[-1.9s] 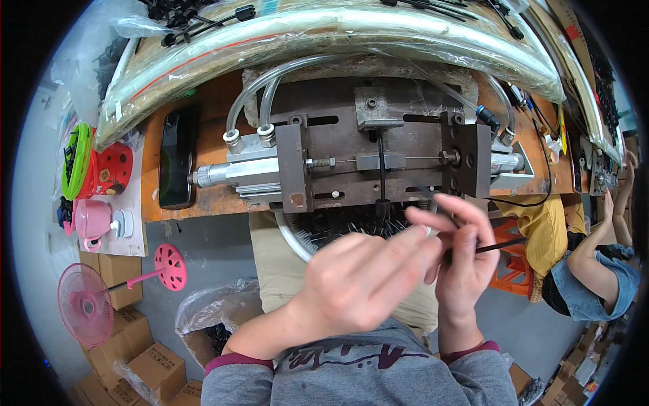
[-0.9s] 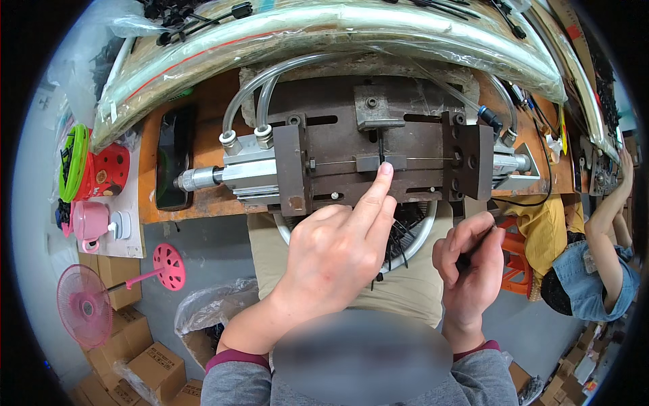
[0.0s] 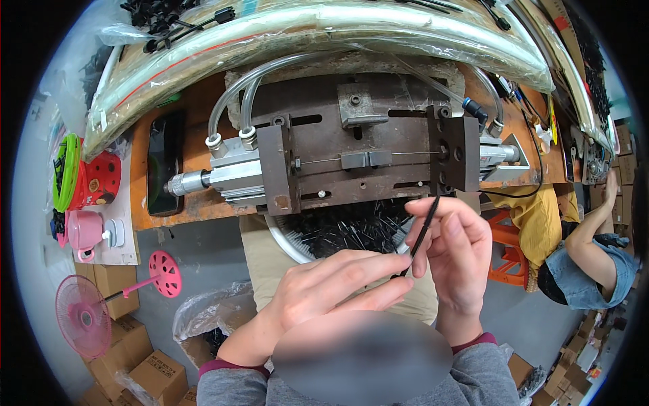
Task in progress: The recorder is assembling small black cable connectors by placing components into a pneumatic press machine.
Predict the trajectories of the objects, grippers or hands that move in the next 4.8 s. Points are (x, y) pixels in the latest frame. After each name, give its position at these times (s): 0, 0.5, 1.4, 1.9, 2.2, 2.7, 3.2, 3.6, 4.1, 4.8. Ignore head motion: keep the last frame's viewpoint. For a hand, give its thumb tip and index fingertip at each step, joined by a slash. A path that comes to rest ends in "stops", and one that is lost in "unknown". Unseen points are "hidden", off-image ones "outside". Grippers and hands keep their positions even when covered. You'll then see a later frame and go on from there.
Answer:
black long-stem connector: (421, 236) (422, 253) (417, 254) (367, 162) (369, 151) (366, 149) hidden hidden hidden hidden
black long-stem connector: hidden hidden hidden hidden hidden hidden outside (393, 125) (365, 186) (367, 152)
black long-stem connector: hidden hidden hidden hidden hidden hidden hidden (429, 27) (469, 159) (449, 205)
black long-stem connector: hidden hidden hidden hidden hidden hidden hidden hidden (530, 208) (423, 248)
black long-stem connector: hidden hidden hidden hidden hidden hidden hidden hidden (499, 218) (418, 278)
black long-stem connector: hidden hidden hidden hidden hidden hidden hidden hidden (511, 219) (434, 273)
left hand: (390, 298)/(405, 281) (389, 312)/(399, 292) (385, 308)/(394, 287) (367, 230)/(370, 208) (370, 219)/(370, 198) (369, 218)/(371, 201) (375, 288)/(380, 268) (355, 244)/(345, 175) (367, 246)/(372, 221) (370, 222)/(373, 201)
right hand: (441, 217)/(411, 215) (444, 223)/(427, 228) (421, 235)/(417, 235) (421, 230)/(427, 203) (446, 201)/(456, 182) outside outside (431, 89)/(419, 51) (454, 204)/(466, 184) (414, 260)/(411, 248)

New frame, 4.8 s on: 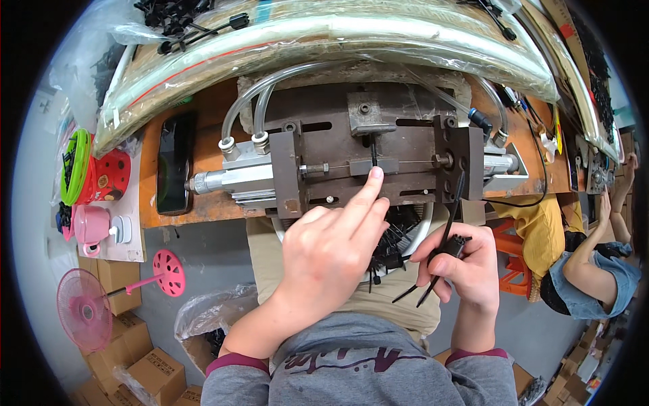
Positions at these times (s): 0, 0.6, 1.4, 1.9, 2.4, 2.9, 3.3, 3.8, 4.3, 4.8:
black long-stem connector: (452, 213) (389, 193) (373, 179) hidden hidden hidden hidden hidden hidden hidden
black long-stem connector: (426, 254) (427, 239) (416, 249) (372, 187) (375, 162) (376, 186) hidden hidden hidden hidden
black long-stem connector: (421, 283) (418, 275) (438, 281) (474, 218) (478, 226) (418, 273) (377, 168) (376, 163) hidden hidden
black long-stem connector: (436, 279) (431, 269) (442, 278) (479, 221) (476, 210) (451, 197) (484, 201) (495, 223) (377, 181) (378, 170)
left hand: (376, 228)/(379, 208) (372, 255)/(387, 236) (393, 275)/(408, 233) (378, 252)/(373, 230) (380, 226)/(376, 209) (402, 292)/(413, 261) (370, 231)/(376, 209) (369, 230)/(377, 209) (389, 348)/(377, 322) outside
right hand: (417, 266)/(415, 255) (424, 260)/(420, 246) (447, 261)/(441, 253) (482, 231)/(484, 208) (456, 237)/(468, 228) (418, 246)/(420, 220) (452, 257)/(483, 201) (457, 247)/(486, 227) (390, 230)/(386, 210) (388, 222)/(386, 207)

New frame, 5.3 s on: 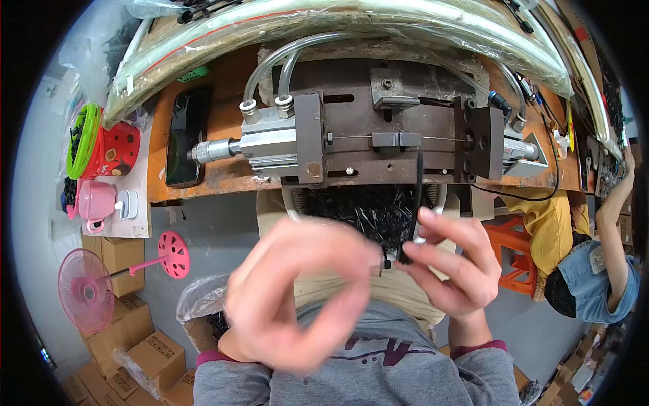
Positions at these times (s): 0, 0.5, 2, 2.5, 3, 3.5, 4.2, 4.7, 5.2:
black long-stem connector: (416, 215) (386, 239) hidden hidden hidden hidden hidden hidden hidden
large clear plastic bag: (101, 36) (101, 36) hidden outside hidden outside stops
left hand: (371, 292)/(368, 263) (387, 255)/(400, 242) unknown
right hand: (400, 261)/(407, 243) (384, 287)/(387, 277) (444, 200)/(450, 176) outside outside outside outside outside outside

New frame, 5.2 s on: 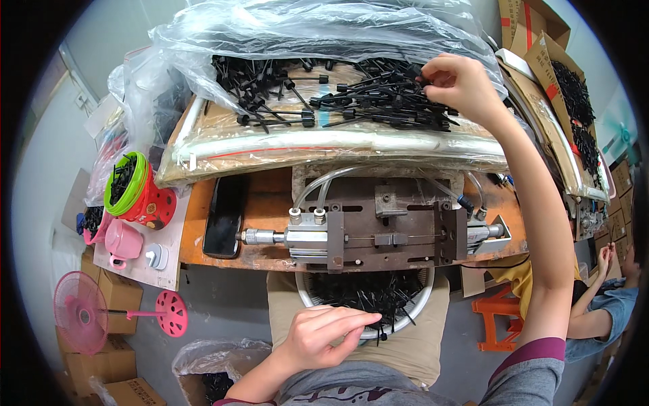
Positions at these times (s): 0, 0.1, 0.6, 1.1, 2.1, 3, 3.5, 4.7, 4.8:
black long-stem connector: (421, 79) (425, 58) (430, 161) (392, 242) (394, 232) hidden hidden hidden hidden
black long-stem connector: hidden (435, 64) (443, 139) (426, 249) (438, 258) (394, 247) (393, 251) hidden hidden
black long-stem connector: hidden hidden hidden hidden hidden hidden (361, 338) (375, 337) (376, 341)
left hand: (355, 326)/(375, 315) (362, 320)/(380, 309) (360, 253)/(378, 229) (382, 276)/(385, 247) (391, 281)/(395, 266) (382, 331)/(385, 324) (363, 340)/(352, 335) (363, 354)/(365, 332) (368, 358)/(370, 338)
right hand: (429, 88)/(424, 72) (436, 80)/(431, 67) (434, 154)/(428, 135) (407, 271)/(400, 251) (428, 295)/(441, 271) (399, 280)/(396, 268) (393, 276)/(395, 268) (401, 309)/(392, 303) (400, 305)/(392, 304)

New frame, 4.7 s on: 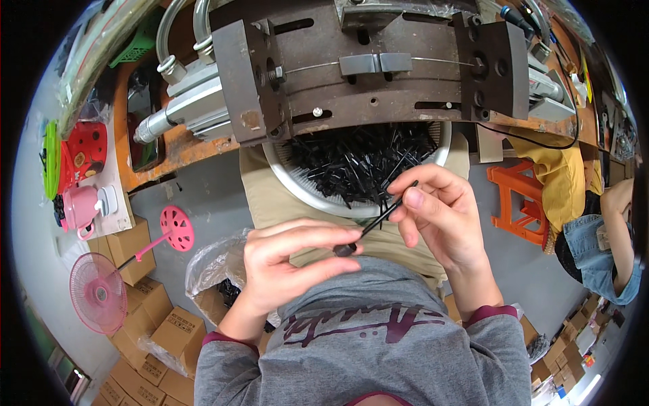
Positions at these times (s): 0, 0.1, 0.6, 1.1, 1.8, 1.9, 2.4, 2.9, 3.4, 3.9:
black long-stem connector: (375, 222) (376, 228) (394, 235) (400, 238) (400, 241) (400, 240) (387, 111) (386, 68) (385, 94) hidden
left hand: (352, 266)/(351, 233) (358, 274)/(358, 246) (370, 289)/(374, 267) (377, 294)/(380, 270) (379, 296)/(382, 271) (379, 294)/(383, 270) (378, 195)/(380, 168) (384, 144)/(386, 116) (292, 166)/(292, 176) (283, 156)/(261, 137)
right hand: (407, 195)/(392, 183) (406, 189)/(390, 185) (440, 174)/(417, 187) (436, 181)/(415, 194) (419, 204)/(407, 200) (418, 205)/(406, 202) (416, 187)/(405, 164) (420, 197)/(416, 191) (391, 206)/(413, 153) (347, 141)/(375, 99)

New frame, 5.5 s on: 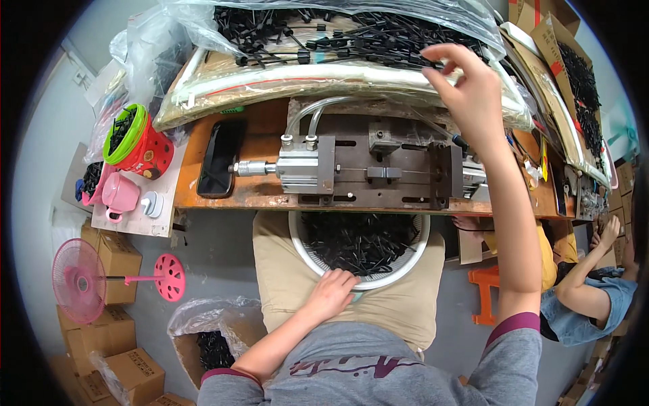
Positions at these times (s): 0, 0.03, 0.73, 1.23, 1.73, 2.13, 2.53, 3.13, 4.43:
black long-stem connector: hidden hidden (394, 30) (400, 79) (402, 166) (395, 213) (381, 171) (379, 173) hidden
black long-stem connector: hidden hidden (406, 29) (424, 73) (444, 150) (473, 163) (471, 156) (433, 184) (381, 168)
left hand: (351, 295)/(357, 281) (351, 295)/(358, 281) (361, 291)/(370, 275) (379, 289)/(389, 265) (382, 199)/(376, 159) (391, 245)/(393, 212) (380, 222)/(381, 207) (386, 216)/(386, 194) (371, 221)/(380, 199)
right hand: (427, 73)/(427, 57) (422, 65)/(422, 48) (391, 45)/(391, 31) (437, 9)/(428, 8) (449, 150)/(435, 138) (482, 166)/(471, 151) (477, 191)/(477, 160) (418, 222)/(435, 200) (396, 77)/(400, 56)

